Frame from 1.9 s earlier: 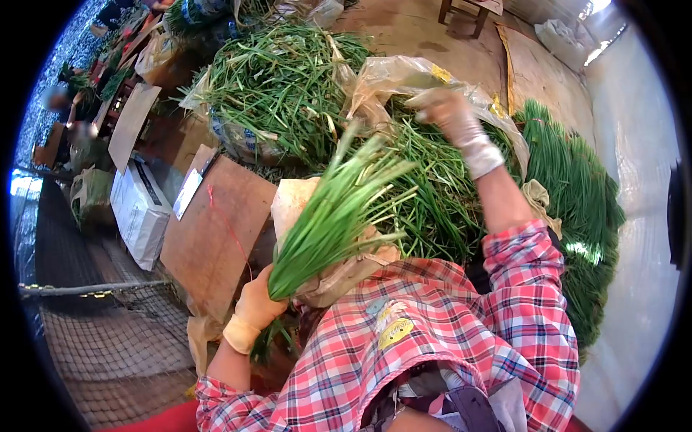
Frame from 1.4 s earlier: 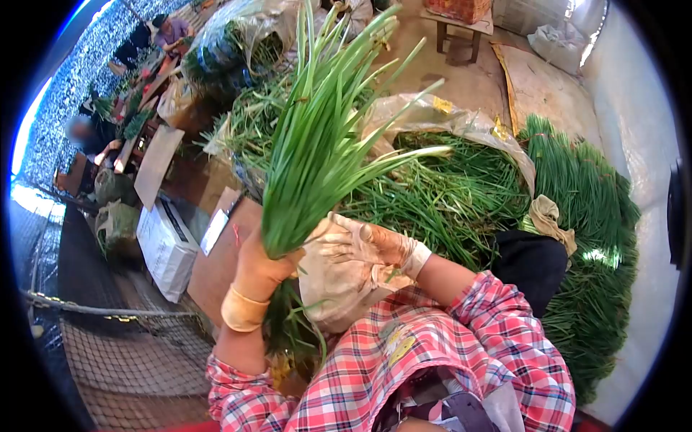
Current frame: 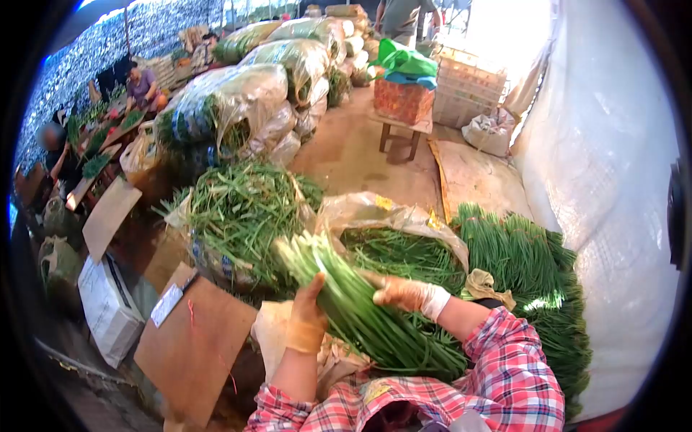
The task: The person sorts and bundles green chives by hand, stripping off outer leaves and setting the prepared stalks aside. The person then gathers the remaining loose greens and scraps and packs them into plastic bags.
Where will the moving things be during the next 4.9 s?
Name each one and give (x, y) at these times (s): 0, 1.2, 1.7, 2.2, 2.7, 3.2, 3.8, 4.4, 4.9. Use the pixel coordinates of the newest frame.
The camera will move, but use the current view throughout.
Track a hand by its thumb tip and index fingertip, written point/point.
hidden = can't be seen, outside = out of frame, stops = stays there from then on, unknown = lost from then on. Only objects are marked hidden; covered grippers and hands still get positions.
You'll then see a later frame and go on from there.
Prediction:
thick bunch of green chives: (357, 308) (349, 305) (358, 323) (376, 323) (377, 331) (365, 343) (253, 246) (291, 232) (321, 235)
left hand: (318, 274)/(331, 268) (331, 280)/(329, 258) (339, 281)/(344, 255) (351, 290)/(361, 268) (356, 286)/(359, 279) (347, 298)/(345, 271) (125, 185)/(135, 166) (197, 140)/(198, 122) (254, 154)/(245, 136)
right hand: (371, 304)/(354, 279) (356, 319)/(337, 301) (369, 258)/(344, 234) (313, 275)/(317, 266) (323, 290)/(317, 230) (341, 331)/(324, 328) (410, 323)/(411, 314) (410, 324)/(405, 317) (340, 272)/(339, 260)

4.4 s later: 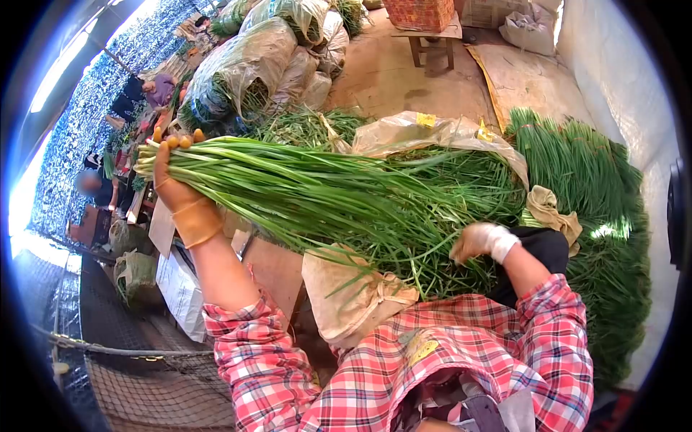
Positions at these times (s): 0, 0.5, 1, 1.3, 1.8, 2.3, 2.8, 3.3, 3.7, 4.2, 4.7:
thick bunch of green chives: (287, 186) (304, 185) (306, 189) (263, 132) (391, 206) (430, 189) (356, 202) (201, 265) (257, 311) (254, 296) (254, 296)
left hand: (165, 144)/(163, 128) (214, 131)/(205, 117) (196, 128)/(202, 127) (160, 98)/(172, 91) (430, 293)/(450, 287) (383, 256)/(381, 227) (346, 209)/(375, 189) (192, 272)/(196, 247) (273, 322)/(273, 320) (277, 303)/(274, 299) (302, 249)/(299, 235)
right hand: (456, 259)/(453, 250) (347, 216)/(349, 201) (388, 260)/(387, 259) (424, 237)/(400, 243) (406, 213)/(371, 222) (450, 194)/(406, 182) (390, 245)/(380, 223) (246, 266)/(231, 252) (272, 291)/(249, 287) (254, 249)/(233, 232) (477, 244)/(484, 235)

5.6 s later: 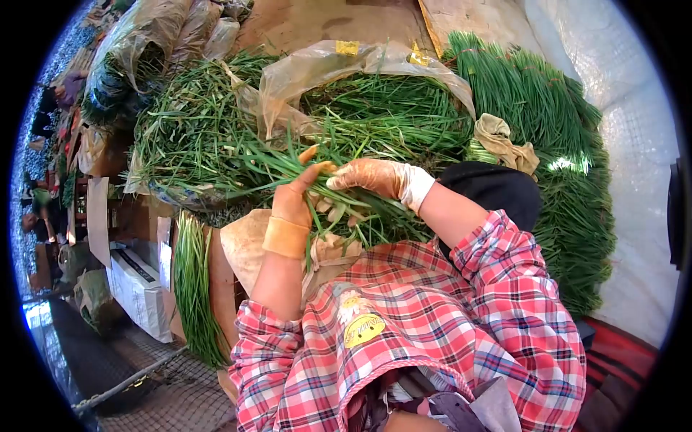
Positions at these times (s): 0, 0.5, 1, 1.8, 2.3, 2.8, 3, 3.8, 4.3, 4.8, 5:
few loose chive stalks: (308, 178) (292, 194) (336, 148) (303, 135) (317, 179) (187, 180) (178, 194) hidden hidden hidden hidden
left hand: (312, 164)/(313, 149) (282, 174)/(283, 166) (310, 191)/(308, 200) (295, 116)/(307, 113) (320, 180)/(320, 162) (175, 181)/(176, 164) (171, 188)/(172, 168) (173, 284)/(179, 276) (171, 283)/(165, 281) (157, 245)/(143, 234) (203, 178)/(188, 152)
right hand: (334, 189)/(327, 198) (362, 162)/(356, 148) (400, 132)/(396, 121) (333, 171)/(321, 148) (357, 182)/(350, 187) (393, 216)/(393, 209) (358, 167)/(347, 160) (355, 192)/(352, 187) (356, 193)/(355, 193) (365, 167)/(358, 164) (410, 109)/(405, 103)

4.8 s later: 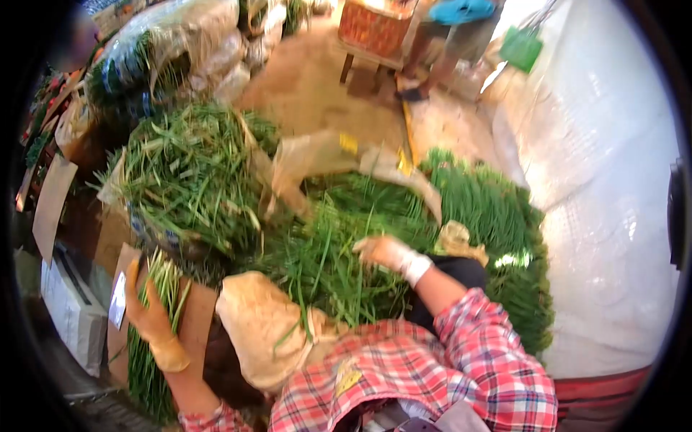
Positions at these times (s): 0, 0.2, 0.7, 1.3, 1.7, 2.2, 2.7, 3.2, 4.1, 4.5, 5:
slim bunch of green chives: hidden hidden hidden (375, 164) (365, 179) (323, 171) (247, 227) (376, 241) (309, 277) (333, 264) (351, 259)
clear plastic bag with yellow labels: (335, 151) (335, 151) (335, 151) (319, 143) (344, 151) stops
left hand: (146, 281)/(134, 263) (248, 234)/(245, 202) (327, 271)/(332, 258) (322, 196)/(317, 190) (367, 184)/(336, 169) (352, 140)/(335, 125) (213, 171)/(184, 131) (381, 276)/(326, 212) (331, 319)/(325, 305) (332, 303)/(316, 279) (352, 306)/(339, 274)
right hand: (366, 258)/(358, 254) (402, 214)/(397, 208) (351, 242)/(348, 205) (376, 185)/(373, 176) (379, 210)/(371, 201) (359, 219)/(355, 191) (408, 255)/(397, 208) (372, 237)/(355, 219) (462, 174)/(449, 173) (343, 242)/(340, 210) (442, 158)/(434, 166)

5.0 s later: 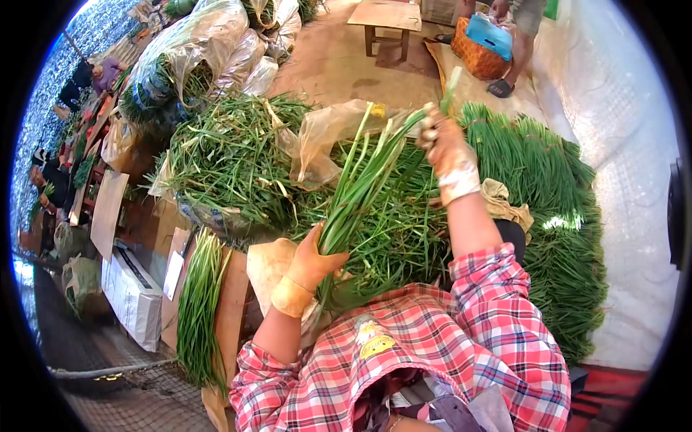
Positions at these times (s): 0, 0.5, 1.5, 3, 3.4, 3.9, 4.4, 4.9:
slim bunch of green chives: (346, 211) (300, 231) (293, 222) (252, 259) (237, 271) (230, 276) (305, 234) (323, 251)
left hand: (346, 255)/(338, 227) (316, 254)/(311, 239) (306, 254)/(306, 251) (254, 296)/(249, 274) (246, 308)/(245, 294) (240, 325)/(240, 313) (299, 271)/(282, 233) (345, 285)/(335, 256)
right hand: (436, 103)/(428, 112) (367, 255)/(358, 224) (373, 238)/(362, 228) (291, 237)/(283, 250) (361, 224)/(360, 216) (359, 189)/(347, 185) (341, 208)/(301, 199) (320, 232)/(302, 216)

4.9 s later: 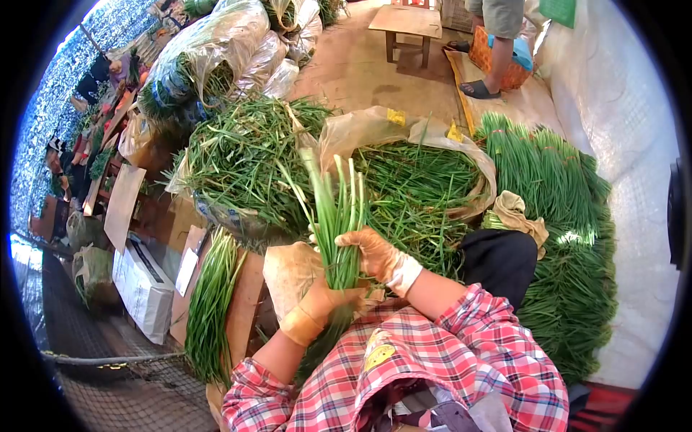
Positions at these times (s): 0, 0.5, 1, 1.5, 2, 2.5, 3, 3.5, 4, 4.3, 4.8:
slim bunch of green chives: (341, 259) (323, 255) (302, 284) (292, 280) (300, 270) (303, 275) (283, 275) (283, 273) (286, 275) (291, 268) (284, 276)
left hand: (360, 294)/(352, 264) (317, 301)/(316, 278) (301, 331)/(300, 307) (306, 311)/(299, 294) (310, 307)/(296, 278) (309, 307)/(302, 284) (298, 309)/(295, 297) (297, 308)/(295, 292) (301, 303)/(296, 287) (310, 305)/(295, 281) (300, 305)/(295, 284)
right hand: (338, 240)/(320, 223) (350, 239)/(341, 222) (372, 189)/(378, 186) (319, 262)/(322, 241) (310, 266)/(320, 258) (355, 233)/(361, 228) (404, 250)/(407, 245) (322, 189)/(314, 185) (294, 246)/(299, 241) (292, 307)/(299, 295) (439, 246)/(413, 251)

